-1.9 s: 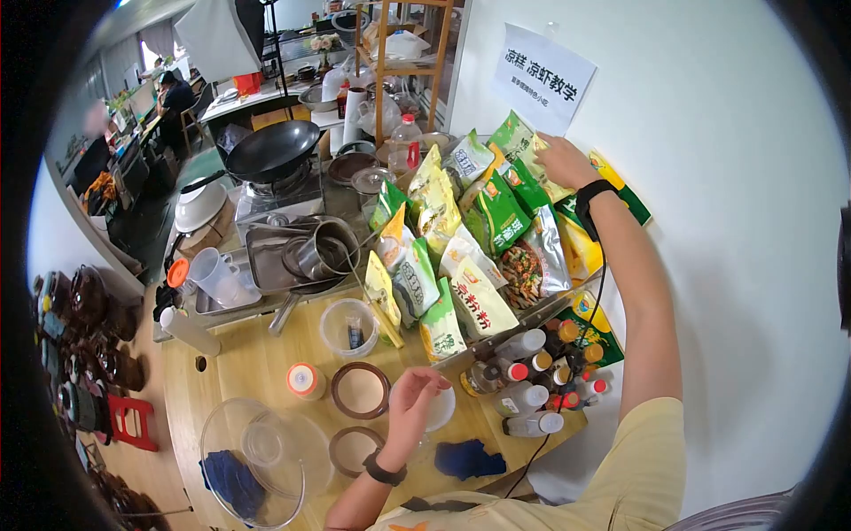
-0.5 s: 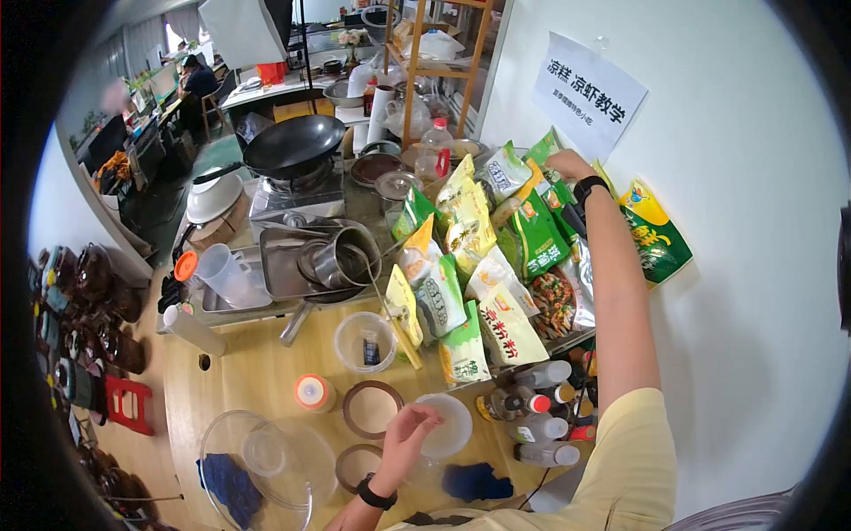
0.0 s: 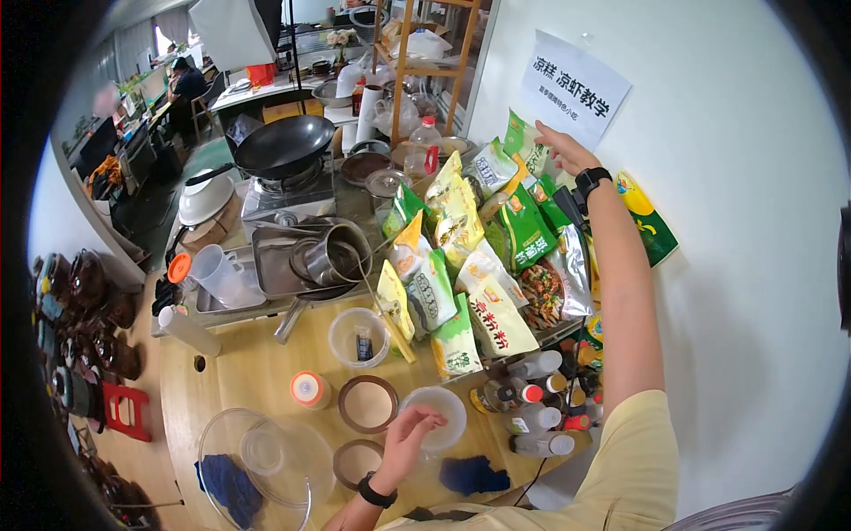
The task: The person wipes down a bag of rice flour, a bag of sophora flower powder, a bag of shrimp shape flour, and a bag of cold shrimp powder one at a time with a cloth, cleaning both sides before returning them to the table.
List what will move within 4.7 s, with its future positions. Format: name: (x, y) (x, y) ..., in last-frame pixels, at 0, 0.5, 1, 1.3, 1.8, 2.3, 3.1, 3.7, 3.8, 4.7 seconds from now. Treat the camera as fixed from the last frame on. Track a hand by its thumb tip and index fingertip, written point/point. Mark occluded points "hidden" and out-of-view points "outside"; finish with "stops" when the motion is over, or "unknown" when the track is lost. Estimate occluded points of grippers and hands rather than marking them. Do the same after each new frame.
green and cream sophora flower powder bag: (527, 146) (544, 127) (503, 286) (443, 508) (421, 493) (410, 490) (451, 471) (447, 486) (439, 483) (445, 500)
dark blue cloth: (472, 475) (472, 475) (472, 475) (472, 475) (472, 475) (461, 474) (453, 518) (527, 488) (520, 494) (520, 501)
left hand: (431, 419)/(438, 417) (444, 432)/(451, 429) (424, 453)/(402, 425) (441, 508)/(408, 455) (423, 522)/(413, 501) (402, 509)/(404, 496) (432, 508)/(447, 487) (412, 509)/(439, 492) (409, 507)/(436, 485) (434, 513)/(457, 490)
right hand: (537, 121)/(536, 137) (582, 78)/(562, 93) (648, 222)/(559, 241) outside/(489, 520) (498, 487)/(496, 466) (473, 484)/(467, 473) outside/(449, 528) (543, 495)/(542, 479) (534, 510)/(531, 496) (512, 521)/(515, 522)

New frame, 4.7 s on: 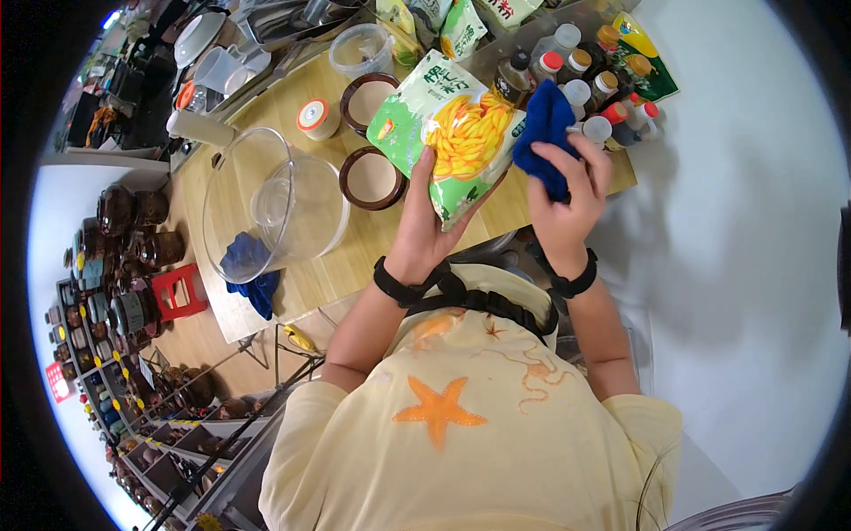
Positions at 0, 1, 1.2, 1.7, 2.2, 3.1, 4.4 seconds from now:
green and cream sophora flower powder bag: (443, 133) (416, 107) (407, 110) (423, 132) (454, 157) (477, 184) (471, 200)
dark blue cloth: (544, 133) (451, 176) (462, 209) (495, 147) (519, 166) (450, 164) (477, 168)
left hand: (425, 144)/(461, 130) (397, 141)/(448, 128) (403, 145)/(440, 133) (441, 179)/(443, 153) (462, 204)/(458, 172) (479, 232)/(468, 174) (488, 240)/(471, 159)
right hand: (538, 170)/(537, 150) (472, 215)/(450, 206) (491, 228)/(477, 229) (520, 183)/(499, 142) (530, 173)/(522, 141) (487, 182)/(459, 149) (487, 173)/(476, 143)

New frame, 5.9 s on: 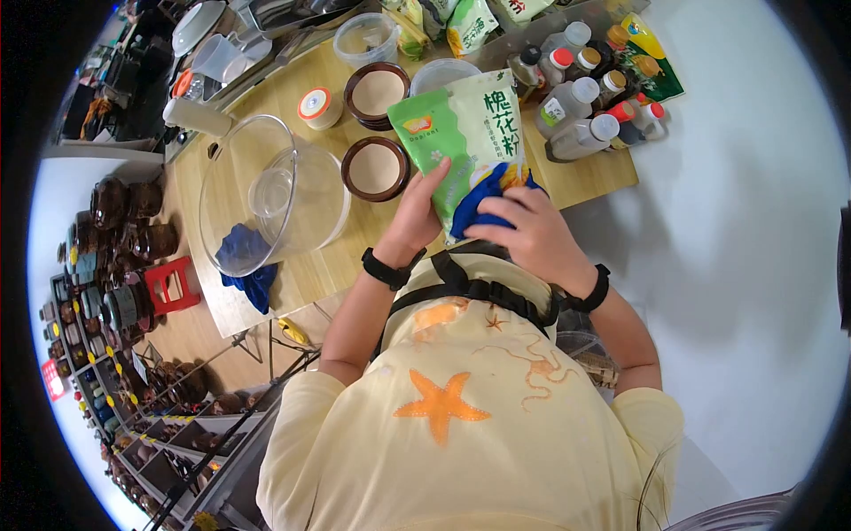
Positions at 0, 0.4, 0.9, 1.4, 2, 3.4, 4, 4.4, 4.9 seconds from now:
green and cream sophora flower powder bag: (468, 149) (479, 156) (528, 151) (456, 130) (481, 173) (439, 150) (429, 149) (434, 154) (468, 173)
dark blue cloth: (484, 202) (551, 176) (524, 175) (485, 176) (530, 130) (510, 176) (536, 162) (547, 148) (512, 151)
left hand: (440, 156)/(463, 151) (440, 153)/(459, 149) (482, 141)/(454, 121) (442, 156)/(490, 149) (441, 167)/(487, 162) (401, 161)/(440, 143) (394, 160)/(430, 143) (398, 159)/(438, 146) (424, 176)/(463, 169)
right hand: (501, 236)/(480, 228) (544, 180)/(535, 140) (548, 168)/(546, 155) (492, 226)/(470, 193) (553, 160)/(529, 128) (517, 219)/(489, 196) (543, 197)/(518, 173) (579, 170)/(560, 138) (555, 170)/(510, 166)

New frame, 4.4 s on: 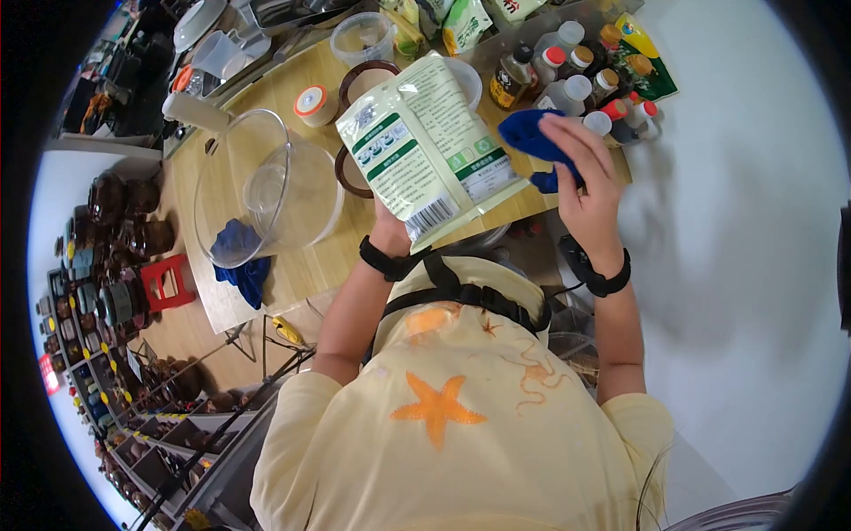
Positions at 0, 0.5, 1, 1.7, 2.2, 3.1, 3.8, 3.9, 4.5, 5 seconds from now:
green and cream sophora flower powder bag: (425, 149) (459, 168) (466, 185) (477, 196) (480, 194) (476, 181) (477, 163) (481, 138) (414, 166) hidden
dark blue cloth: (535, 139) (498, 141) (529, 108) (508, 133) (553, 97) (476, 121) (535, 190) (548, 169) (488, 182) (448, 202)
left hand: (390, 154)/(429, 141) (415, 171)/(454, 165) (426, 172)/(472, 173) (443, 183)/(484, 181) (446, 188)/(482, 185) (464, 177)/(489, 178) (440, 155)/(468, 154) (425, 150)/(445, 151) (395, 148)/(428, 126) unknown
right hand: (567, 162)/(547, 128) (543, 162)/(498, 157) (562, 128)/(527, 111) (541, 161)/(514, 156) (597, 123)/(563, 97) (511, 148)/(472, 119) (519, 151)/(512, 141) (526, 147)/(524, 137) (505, 186)/(486, 169) (468, 226)/(440, 222)

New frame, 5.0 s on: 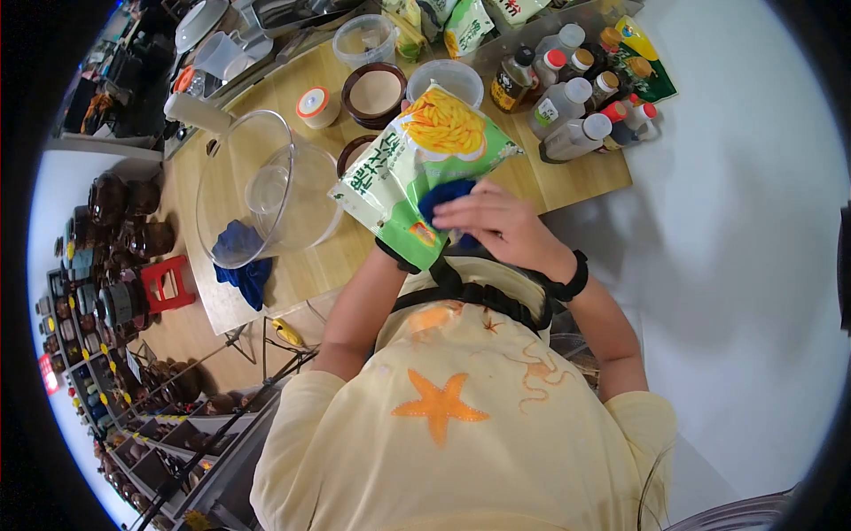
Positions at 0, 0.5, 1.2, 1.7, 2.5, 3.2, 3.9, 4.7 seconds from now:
green and cream sophora flower powder bag: hidden hidden (404, 170) (460, 212) (475, 110) hidden hidden outside
dark blue cloth: (449, 203) (471, 164) (490, 177) (498, 180) (511, 185) stops
right hand: (471, 227)/(444, 222) (491, 202)/(461, 188) (509, 192)/(488, 179) (457, 181)/(443, 143) (524, 72)/(529, 67) unknown

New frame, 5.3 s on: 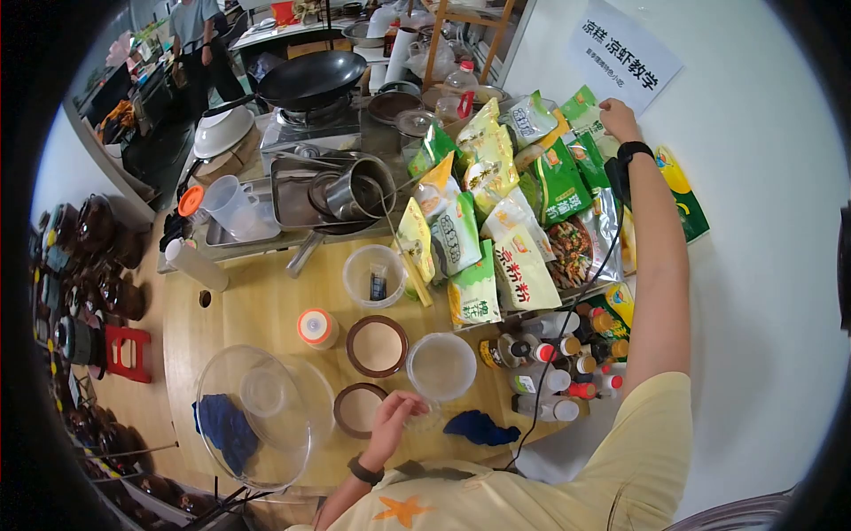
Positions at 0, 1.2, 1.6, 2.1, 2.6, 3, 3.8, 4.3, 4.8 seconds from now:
dark blue cloth: (480, 429) (480, 429) (480, 429) (480, 429) (480, 429) (480, 429) (480, 429) (502, 435) (516, 457)
white, green and purple shrimp shape flour bag: (529, 119) (529, 119) (528, 117) (525, 118) (546, 110) (540, 109) (448, 438) (446, 442) (439, 434)
left hand: (409, 400)/(419, 400) (405, 423)/(414, 422) (400, 407)/(409, 407) (399, 405)/(407, 404) (396, 415)/(405, 414) (415, 433)/(425, 433) (408, 456)/(421, 428) (395, 464)/(413, 443) (392, 461)/(411, 440)
right hand: (602, 111)/(599, 106) (557, 116)/(556, 112) (541, 116)/(547, 117) (529, 114)/(546, 115) (573, 61)/(568, 55) (601, 78)/(592, 62) (529, 457)/(527, 433) (470, 452)/(475, 428) (533, 465)/(542, 452)

